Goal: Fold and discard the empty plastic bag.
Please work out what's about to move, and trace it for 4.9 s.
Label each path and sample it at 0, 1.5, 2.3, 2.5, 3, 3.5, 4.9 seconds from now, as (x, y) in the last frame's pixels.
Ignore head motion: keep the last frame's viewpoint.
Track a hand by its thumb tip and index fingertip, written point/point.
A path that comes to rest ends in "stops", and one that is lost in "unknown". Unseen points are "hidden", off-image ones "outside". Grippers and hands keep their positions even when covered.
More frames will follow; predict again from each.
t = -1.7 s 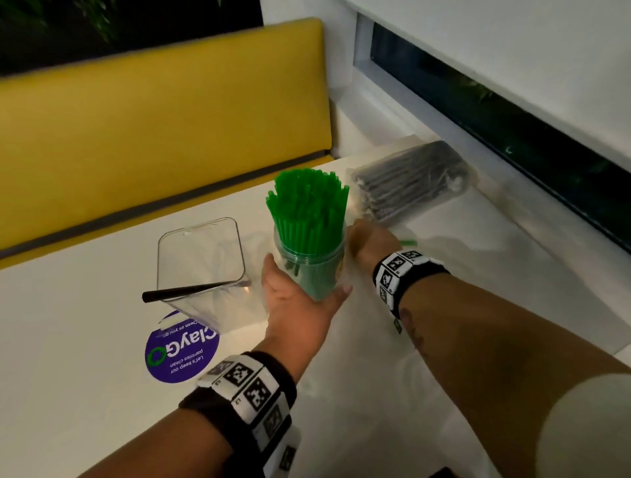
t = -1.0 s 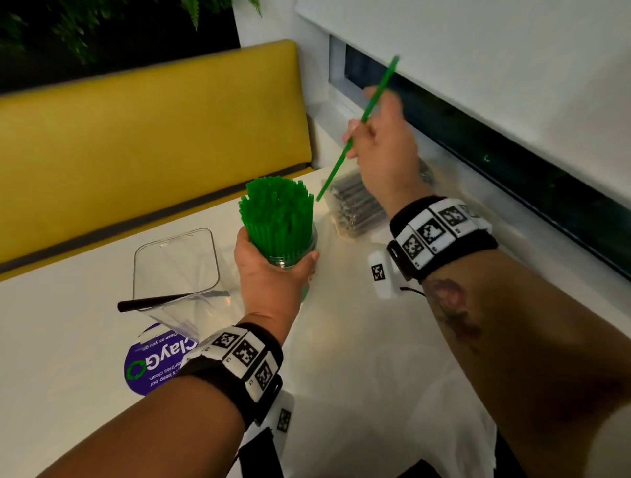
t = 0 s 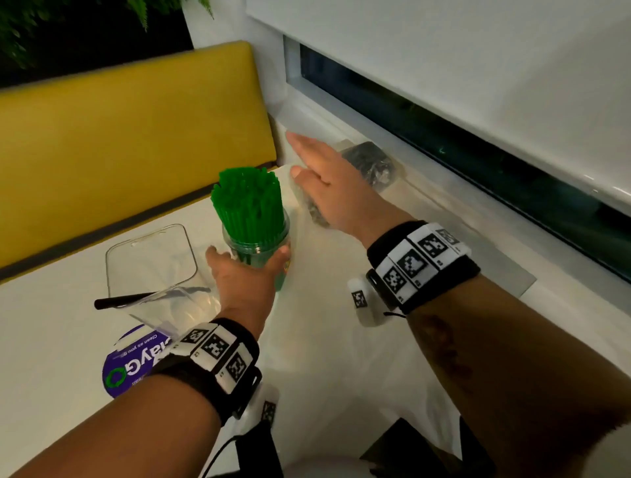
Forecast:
empty translucent white plastic bag: (380, 365) (378, 315) (374, 280) (387, 291) (390, 287) (413, 262) (458, 236)
left hand: (287, 246)/(219, 239) (316, 346)/(358, 312) (307, 274)/(304, 276) (296, 299)/(291, 304) (318, 305)/(282, 299) (391, 272)/(389, 248) (347, 288)/(353, 268)
right hand: (296, 167)/(289, 139) (454, 307)/(455, 315) (454, 240)/(453, 249) (467, 231)/(488, 240) (339, 356)/(351, 280) (402, 271)/(376, 270) (429, 267)/(432, 262)

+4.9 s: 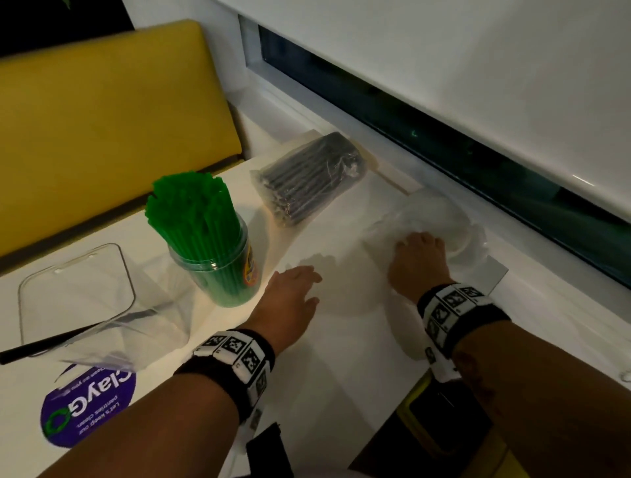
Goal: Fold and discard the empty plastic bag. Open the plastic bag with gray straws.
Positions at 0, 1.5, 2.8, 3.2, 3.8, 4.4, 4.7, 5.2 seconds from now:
empty translucent white plastic bag: (429, 232) (432, 258) stops
clear plastic packaging bag for gray straws: (310, 177) (344, 320) (287, 401) (287, 396) (300, 380) (325, 343) (307, 347) (278, 338)
left hand: (316, 295)/(322, 273) (336, 304)/(293, 259) (228, 320)/(227, 312) (232, 344)/(232, 331) (228, 325)/(223, 297) (237, 305)/(247, 290) (277, 306)/(266, 311) (242, 327)/(223, 316)
right hand: (401, 265)/(404, 258) (323, 345)/(341, 298) (273, 267)/(266, 266) (271, 289)/(268, 281) (285, 287)/(287, 258) (298, 318)/(284, 313) (294, 308)/(319, 294) (276, 346)/(270, 334)

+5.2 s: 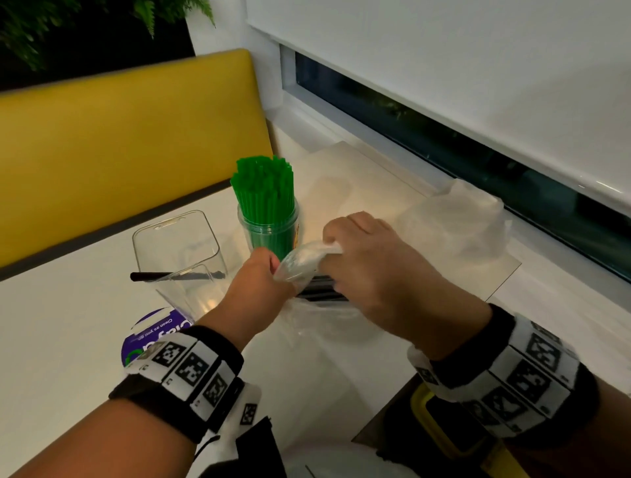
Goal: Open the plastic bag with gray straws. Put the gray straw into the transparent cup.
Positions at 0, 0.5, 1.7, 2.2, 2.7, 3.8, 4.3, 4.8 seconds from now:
clear plastic packaging bag for gray straws: (325, 291) (327, 282) (327, 320) (314, 323) (279, 327) (339, 293) (311, 324) (296, 310)
bunch of wrapped gray straws: hidden hidden (276, 269) (230, 262) (183, 255) (184, 266) stops
bunch of wrapped gray straws: hidden hidden hidden hidden hidden hidden (288, 303) (225, 85)
left hand: (296, 280)/(282, 270) (282, 317)/(287, 302) (296, 322)/(303, 313) (282, 349)/(275, 317) (265, 346)/(269, 310) (284, 338)/(290, 277) (272, 338)/(286, 310) (260, 332)/(281, 280)
right hand: (334, 279)/(327, 274) (295, 322)/(306, 316) (275, 299)/(263, 276) unknown

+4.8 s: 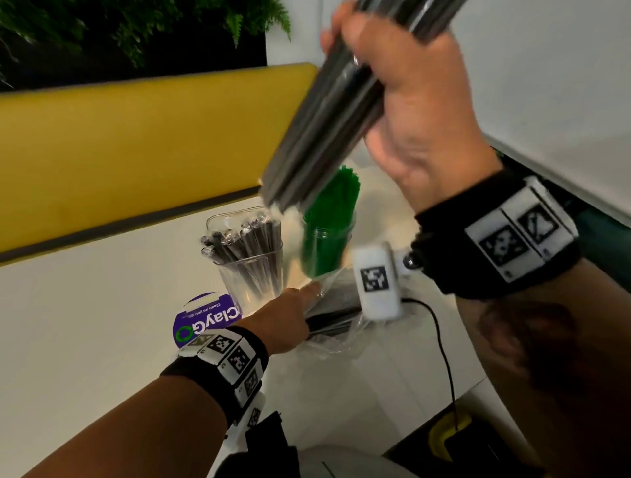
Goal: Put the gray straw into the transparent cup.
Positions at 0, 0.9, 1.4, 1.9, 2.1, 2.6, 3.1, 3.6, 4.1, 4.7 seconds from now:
clear plastic packaging bag for gray straws: (340, 315) (321, 314) (323, 317) (369, 285) (365, 280) (375, 294) (349, 321) (338, 306) (320, 313) (316, 303)
bunch of wrapped gray straws: (345, 99) (222, 214) (227, 228) hidden hidden hidden hidden hidden hidden hidden
bunch of wrapped gray straws: hidden hidden hidden hidden hidden hidden (329, 296) (373, 101) (251, 132) (254, 204)
left hand: (304, 330)/(329, 283) (301, 320)/(308, 300) (305, 325)/(325, 293) (327, 342)/(323, 261) (327, 347)/(324, 261) (315, 363)/(325, 279) (300, 323)/(313, 315) (298, 344)/(316, 280) (290, 339)/(304, 291) (290, 337)/(308, 275)
right hand: (334, 51)/(344, 45) (204, 166)/(234, 71) (217, 196)/(209, 174) (330, 322)/(328, 317) (325, 323)/(319, 295) (333, 341)/(327, 310) (325, 313)/(316, 293) (359, 48)/(362, 55) (215, 115)/(229, 109) (227, 208)/(238, 190)

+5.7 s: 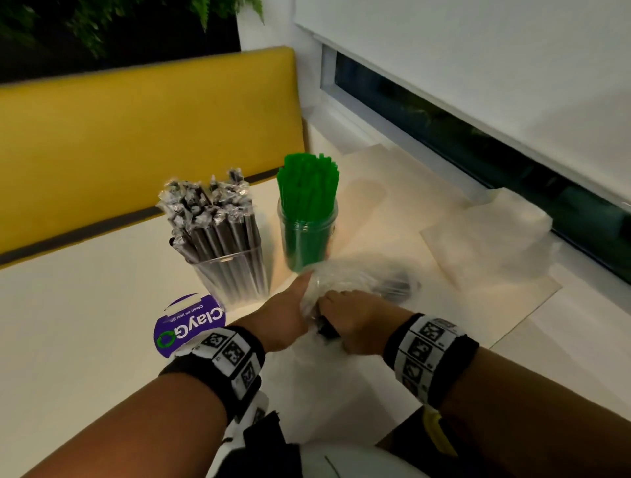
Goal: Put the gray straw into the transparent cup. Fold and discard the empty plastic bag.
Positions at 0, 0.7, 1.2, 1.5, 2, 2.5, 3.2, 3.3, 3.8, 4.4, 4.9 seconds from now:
clear plastic packaging bag for gray straws: (360, 286) (329, 307) (328, 311) (292, 319) (292, 319) (292, 319) (292, 319) (292, 319) (292, 319) (379, 295) (429, 254)
bunch of wrapped gray straws: hidden (331, 291) (326, 262) (409, 187) (295, 34) (225, 114) hidden hidden hidden hidden hidden
left hand: (321, 324)/(320, 261) (302, 331)/(311, 260) (299, 339)/(303, 265) (297, 317)/(320, 293) (201, 305)/(219, 315) (242, 241)/(162, 206) (247, 235)/(178, 209) (244, 233)/(176, 208) (242, 239)/(149, 212) (386, 309)/(380, 302) (406, 260)/(407, 245)
right hand: (326, 337)/(324, 313) (336, 320)/(332, 301) (315, 289)/(314, 276) (403, 148)/(414, 138) outside/(279, 36) (184, 95)/(200, 96) (169, 187)/(179, 149) (167, 198)/(187, 169) (211, 144)/(211, 118) (433, 298)/(425, 294) (477, 251)/(473, 239)

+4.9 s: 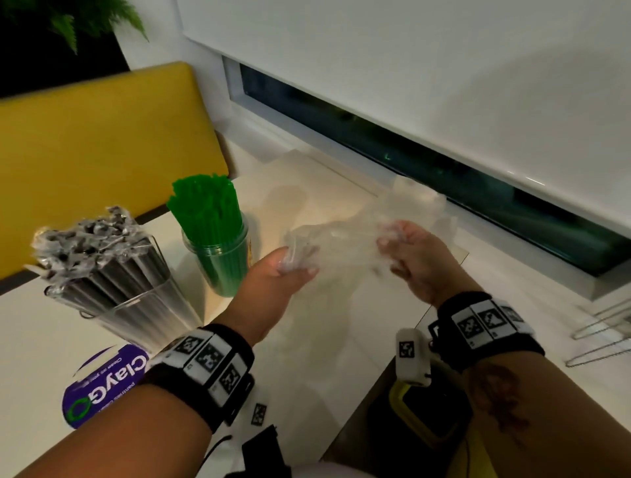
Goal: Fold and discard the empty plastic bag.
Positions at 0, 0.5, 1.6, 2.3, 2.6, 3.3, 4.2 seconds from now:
clear plastic packaging bag for gray straws: (340, 251) (326, 325) (326, 325) (319, 284) (331, 289) (327, 303) (345, 286)
left hand: (315, 264)/(315, 249) (279, 392)/(283, 349) (283, 313)/(226, 290) (302, 293)/(262, 281) (268, 319)/(273, 300) (268, 322)/(272, 326) (328, 320)/(335, 298)
right hand: (381, 240)/(377, 229) (405, 326)/(400, 314) (357, 270)/(372, 255) (365, 266)/(367, 263) (382, 275)/(379, 266) (319, 345)/(313, 305) (348, 330)/(335, 296)

